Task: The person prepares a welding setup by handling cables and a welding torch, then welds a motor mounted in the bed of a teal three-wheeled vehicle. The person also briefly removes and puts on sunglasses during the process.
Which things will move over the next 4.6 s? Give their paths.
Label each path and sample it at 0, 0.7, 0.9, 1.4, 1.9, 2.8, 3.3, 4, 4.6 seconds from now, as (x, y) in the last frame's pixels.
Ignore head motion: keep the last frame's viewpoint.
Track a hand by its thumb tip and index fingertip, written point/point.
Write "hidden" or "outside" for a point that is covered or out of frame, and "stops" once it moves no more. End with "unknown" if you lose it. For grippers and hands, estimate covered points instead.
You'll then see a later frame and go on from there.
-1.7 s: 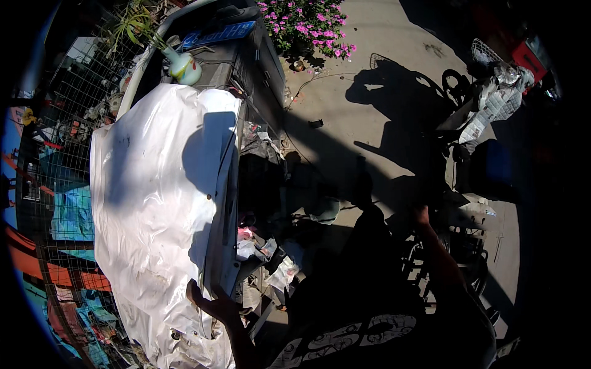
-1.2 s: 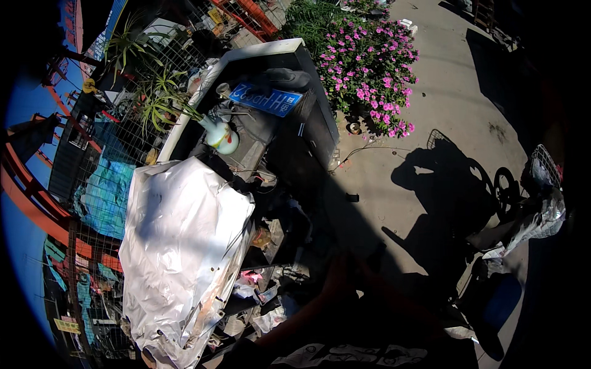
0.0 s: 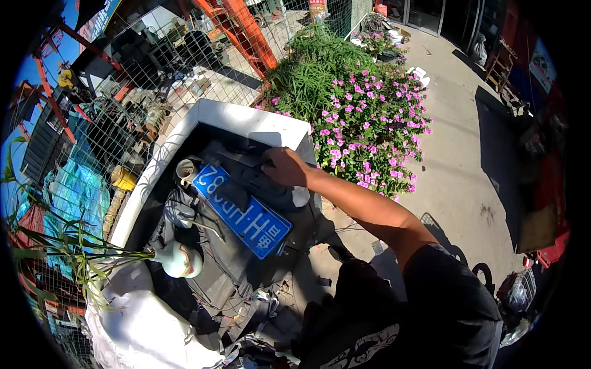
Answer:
black sunglasses: hidden hidden (237, 155) (250, 264) outside outside outside hidden hidden
left hand: (284, 351)/(282, 355) (365, 342)/(365, 347) (365, 341)/(368, 343) (313, 350)/(310, 348) outside outside unknown
right hand: (270, 171)/(272, 166) (245, 162)/(237, 156) (230, 146)/(227, 142) (252, 242)/(246, 245) outside outside outside unknown

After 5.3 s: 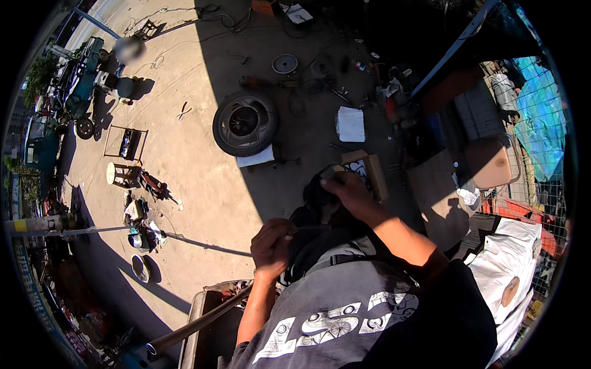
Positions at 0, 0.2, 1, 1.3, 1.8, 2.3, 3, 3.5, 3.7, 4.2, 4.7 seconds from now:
black sunglasses: (309, 205) (291, 178) (295, 56) (299, 27) outside outside outside outside outside outside outside
left hand: (287, 234)/(291, 228) (267, 211)/(270, 204) (278, 64)/(281, 56) (285, 24)/(288, 18) outside outside outside outside outside outside outside
right hand: (322, 184)/(325, 186) (306, 148)/(311, 156) (299, 53)/(304, 66) (309, 32)/(308, 45) outside/(300, 5) outside outside outside outside (329, 0)/(329, 3) (363, 37)/(367, 38)

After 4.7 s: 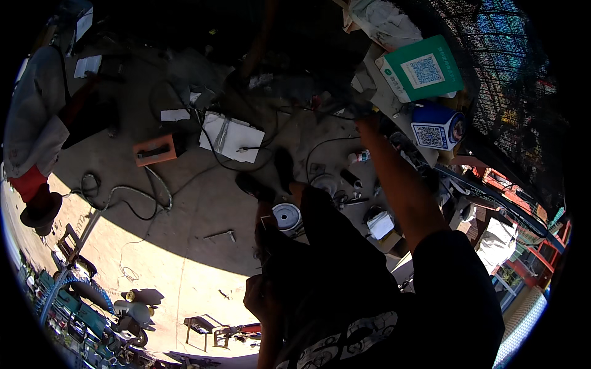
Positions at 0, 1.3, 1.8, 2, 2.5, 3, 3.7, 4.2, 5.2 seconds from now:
white power plug with black cord: (244, 149) (241, 150) (252, 142) (285, 130) (382, 116) (382, 109) (383, 108) (388, 108) (385, 103)
left hand: (269, 280)/(267, 279) (259, 267)/(260, 268) (254, 259)/(255, 258) (255, 263)/(256, 263) (257, 261)/(259, 263) (258, 262)/(260, 263) (257, 260)/(260, 260) (256, 263)/(258, 264) (256, 273)/(258, 272)
right hand: (353, 124)/(358, 120) (251, 155)/(252, 148) (256, 148)/(261, 146) (288, 135)/(292, 141) (377, 116)/(376, 120) (378, 109)/(379, 114) (376, 111)/(375, 114) (378, 114)/(384, 116) (376, 102)/(379, 109)

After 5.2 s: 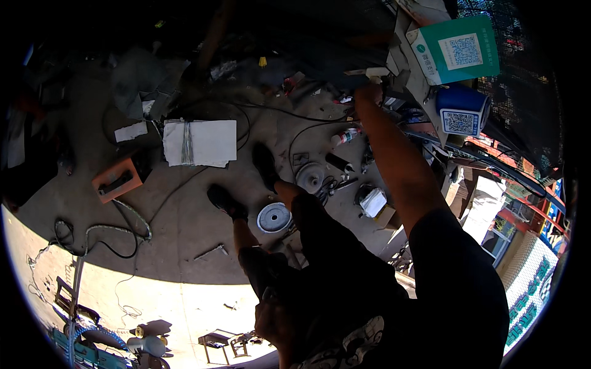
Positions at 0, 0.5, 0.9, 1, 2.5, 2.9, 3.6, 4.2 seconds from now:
black sunglasses: hidden (274, 295) (265, 343) (265, 345) outside outside outside outside
left hand: (277, 307)/(278, 304) (276, 325)/(279, 321) outside/(264, 367) outside outside outside outside outside
right hand: (362, 80)/(364, 87) (305, 174)/(305, 172) (282, 295)/(291, 290) (275, 322)/(279, 312) outside/(287, 360) outside outside outside

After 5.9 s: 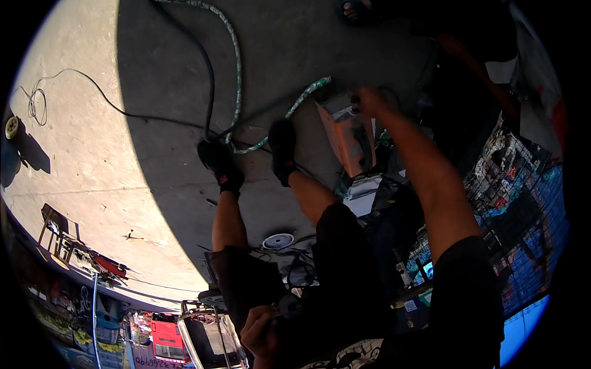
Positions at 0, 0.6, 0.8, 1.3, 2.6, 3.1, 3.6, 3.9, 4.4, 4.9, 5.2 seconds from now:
black sunglasses: (288, 309) (286, 303) (284, 302) (278, 303) (253, 326) hidden hidden hidden hidden hidden hidden
left hand: (275, 318)/(273, 313) (272, 317)/(273, 310) (271, 315)/(272, 309) (264, 313)/(265, 308) (237, 343)/(235, 341) unknown
right hand: (358, 108)/(355, 100) (357, 107)/(357, 101) (358, 107)/(358, 102) (360, 105)/(359, 101) (352, 141)/(356, 132) (361, 207)/(366, 207) (179, 86)/(226, 102) unknown

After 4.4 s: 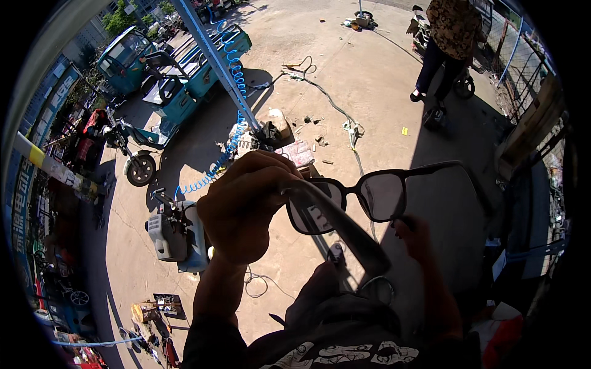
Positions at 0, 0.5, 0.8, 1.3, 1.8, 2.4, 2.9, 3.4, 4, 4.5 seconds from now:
black sunglasses: (349, 196) (342, 37) outside outside outside outside hidden hidden hidden hidden
yellow-handled welding torch with cable: (292, 66) (292, 66) (292, 66) (292, 66) (292, 66) (292, 66) (292, 66) (292, 66) (290, 67) (299, 80)
left hand: (284, 194)/(286, 175) (309, 30)/(308, 30) outside outside outside outside outside outside (288, 56)/(287, 58) (287, 56)/(285, 56)
right hand: (397, 223)/(393, 219) (373, 39)/(373, 31) outside outside outside outside outside outside (295, 60)/(297, 61) (301, 78)/(303, 77)

